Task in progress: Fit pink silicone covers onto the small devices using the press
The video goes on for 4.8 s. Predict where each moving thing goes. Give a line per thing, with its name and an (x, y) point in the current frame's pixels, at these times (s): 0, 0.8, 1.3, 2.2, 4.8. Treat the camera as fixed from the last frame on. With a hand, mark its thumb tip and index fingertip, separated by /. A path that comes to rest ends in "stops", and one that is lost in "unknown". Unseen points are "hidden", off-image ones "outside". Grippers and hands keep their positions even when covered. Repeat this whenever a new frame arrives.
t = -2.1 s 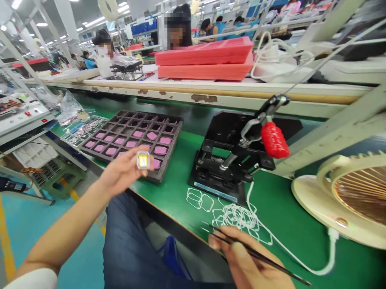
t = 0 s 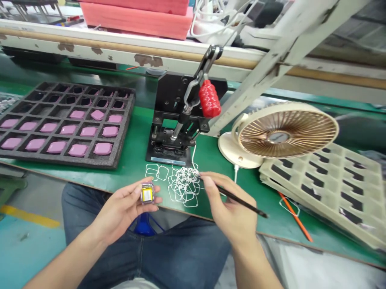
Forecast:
black tweezers: (232, 197) (334, 191) outside (183, 231) hidden
small pink device: (147, 193) (158, 213) (168, 208) (158, 200) (195, 252)
small black screen panel: hidden (323, 192) (339, 189) (160, 196) hidden
left hand: (143, 187)/(150, 179) (155, 206)/(156, 194) (163, 203)/(166, 194) (156, 199)/(155, 194) (192, 248)/(192, 227)
right hand: (202, 180)/(196, 180) (316, 191)/(324, 195) (321, 186)/(320, 180) (164, 209)/(159, 207) (213, 241)/(208, 230)

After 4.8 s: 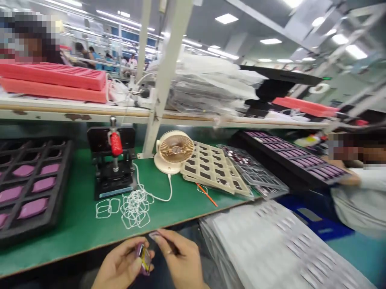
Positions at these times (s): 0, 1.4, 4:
small pink device: (144, 258) (115, 242) (111, 181)
left hand: (138, 254)/(143, 239) (115, 253)/(115, 228) (109, 188)/(110, 180)
right hand: (157, 240)/(154, 234) (124, 253)/(117, 244) (130, 188)/(121, 176)

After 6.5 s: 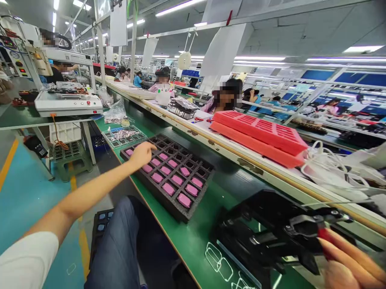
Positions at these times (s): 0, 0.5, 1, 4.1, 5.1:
small pink device: hidden hidden (180, 221) outside outside
left hand: (157, 155)/(158, 153) (162, 140)/(158, 137) (184, 216)/(185, 213) outside outside

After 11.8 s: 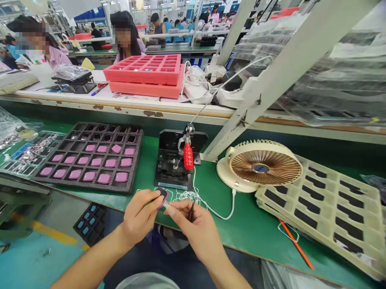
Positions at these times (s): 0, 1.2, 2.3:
small pink device: (161, 195) (187, 233) hidden
left hand: (155, 202)/(164, 200) (183, 223)/(191, 226) unknown

